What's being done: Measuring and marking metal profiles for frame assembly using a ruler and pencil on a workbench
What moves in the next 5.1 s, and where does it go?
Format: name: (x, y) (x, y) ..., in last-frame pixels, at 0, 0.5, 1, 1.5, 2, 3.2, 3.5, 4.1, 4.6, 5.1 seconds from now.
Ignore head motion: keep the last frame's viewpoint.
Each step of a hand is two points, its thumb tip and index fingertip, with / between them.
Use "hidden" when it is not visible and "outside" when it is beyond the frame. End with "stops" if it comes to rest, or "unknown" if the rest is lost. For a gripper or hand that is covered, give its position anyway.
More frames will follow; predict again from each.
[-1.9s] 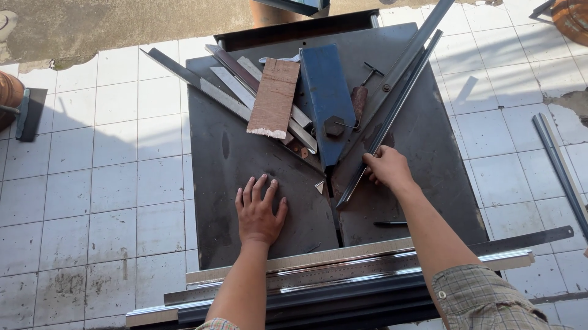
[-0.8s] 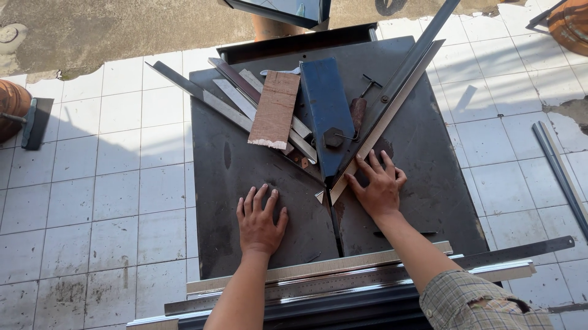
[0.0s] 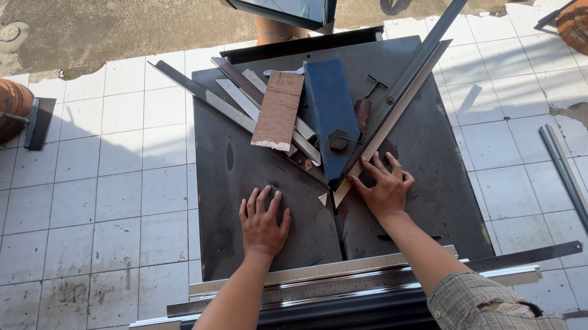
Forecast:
mitered frame molding strip: (392, 123) (386, 104) (392, 124) (391, 127) (387, 113) (400, 131) (400, 134) (396, 125) (396, 124) (393, 128)
left hand: (288, 211)/(280, 195) (284, 190)/(277, 174) (287, 212)/(280, 196) (288, 215)/(280, 199) (285, 199)/(278, 184) (288, 217)/(280, 200) stops
right hand: (353, 175)/(362, 159) (348, 154)/(357, 139) (353, 177)/(362, 160) (354, 180)/(363, 164) (350, 164)/(359, 149) (372, 181)/(387, 172) (368, 182)/(380, 171) (361, 168)/(369, 149) (363, 175)/(367, 155) (356, 182)/(364, 160)

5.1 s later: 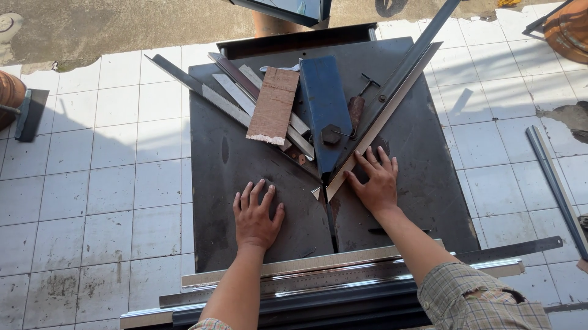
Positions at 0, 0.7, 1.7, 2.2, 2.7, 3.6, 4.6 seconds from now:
mitered frame molding strip: (384, 121) (383, 121) (381, 112) (382, 115) (382, 110) (381, 113) (387, 100)
left hand: (281, 205)/(274, 189) (281, 206)/(274, 189) (280, 195)/(272, 179) (280, 199)/(272, 183) (280, 192)/(273, 177) (278, 196)/(272, 181) (417, 91)/(414, 75)
right hand: (347, 173)/(355, 152) (347, 172)/(355, 152) (345, 162)/(354, 142) (345, 165)/(354, 146) (344, 159)/(355, 141) (343, 164)/(352, 145) (350, 185)/(350, 186)

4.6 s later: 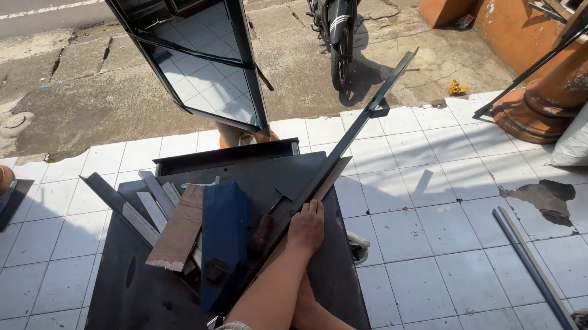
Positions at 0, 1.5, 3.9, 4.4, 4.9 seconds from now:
mitered frame molding strip: (292, 231) (315, 205) hidden (315, 203) (309, 216)
sliding metal length stop: (379, 108) (383, 109) (377, 113) (367, 127) (354, 145)
left hand: (320, 222)/(318, 205) (321, 205)/(322, 206) unknown
right hand: (276, 310)/(277, 309) (368, 108)/(376, 105) (371, 100)/(369, 99) (366, 104)/(357, 104) (349, 130)/(342, 133)

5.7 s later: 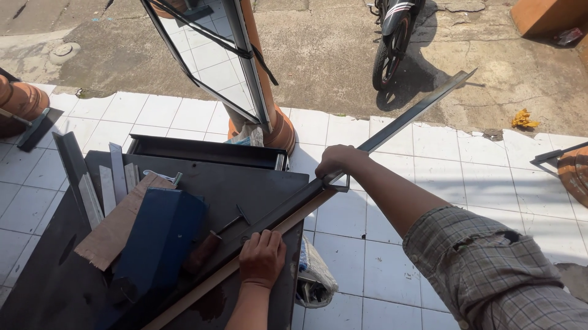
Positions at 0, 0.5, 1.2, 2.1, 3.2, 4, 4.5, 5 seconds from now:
mitered frame molding strip: (236, 265) (235, 264) (234, 264) (235, 267) (221, 271) stops
left hand: (279, 237)/(277, 240) (279, 237)/(278, 240) (278, 238)/(277, 241) (278, 238)/(277, 241) outside outside outside outside
right hand: (320, 176)/(331, 173) (314, 180)/(333, 176) (335, 169)/(340, 173) (334, 167)/(339, 170) outside outside outside outside

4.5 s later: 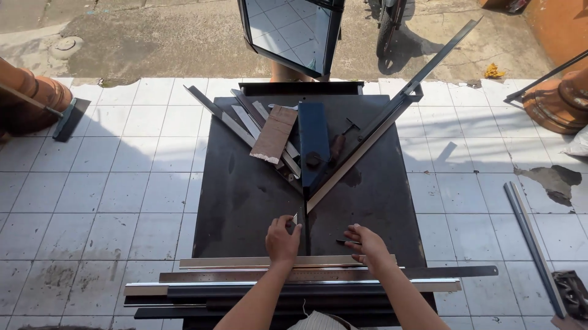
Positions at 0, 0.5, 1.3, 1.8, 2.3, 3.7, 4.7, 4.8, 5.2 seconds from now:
mitered frame molding strip: (358, 154) (358, 154) (358, 154) (358, 154) (353, 153) (353, 195) (290, 242) stops
beige frame molding strip: (288, 262) (288, 262) (288, 262) (288, 262) (288, 262) (288, 262) (288, 256) (289, 257) (289, 177)
small triangular offcut: (295, 219) (414, 231) hidden hidden hidden hidden hidden hidden hidden
left hand: (298, 226)/(293, 219) (381, 236)/(375, 217) (382, 224)/(383, 224) (271, 223)/(254, 203) (273, 217)/(251, 195) (297, 247)/(289, 223) (278, 273)/(277, 260) (276, 274)/(277, 256) (251, 210)/(252, 212)
right hand: (357, 225)/(347, 229) (421, 229)/(416, 224) (432, 187)/(426, 186) (322, 198)/(331, 182) (323, 198)/(321, 182) (306, 232)/(307, 223) (305, 266)/(305, 255) (303, 266)/(304, 257) (307, 195)/(308, 187)

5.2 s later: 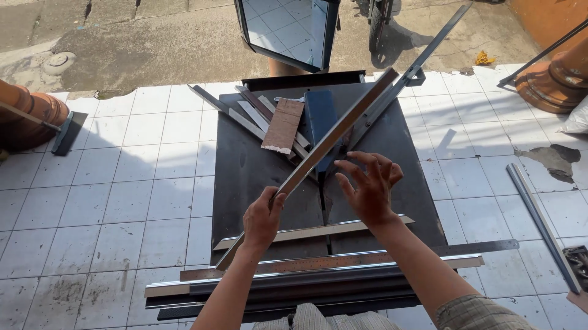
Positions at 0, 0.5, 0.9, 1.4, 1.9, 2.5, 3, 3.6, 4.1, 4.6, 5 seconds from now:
beige frame molding strip: (308, 165) (244, 170) (257, 170) (257, 153) (258, 149) (257, 145) (258, 153) (257, 136) (258, 149) (247, 175) (263, 210)
left hand: (282, 194)/(282, 197) (262, 170)/(246, 170) (310, 199)/(287, 179) (303, 181)/(284, 162) (304, 177)/(284, 158) (304, 172)/(285, 154) (306, 184)/(285, 165) (304, 163)/(284, 146) (305, 179)/(286, 161) (286, 211)/(280, 188) (318, 192)/(310, 185)
right hand: (337, 175)/(338, 166) (322, 202)/(322, 191) (338, 191)/(344, 181) (344, 191)/(357, 176) (344, 187)/(357, 172) (345, 183)/(356, 166) (346, 196)/(359, 176) (343, 176)/(354, 158) (345, 191)/(357, 173) (330, 203)/(323, 195) (336, 206)/(343, 192)

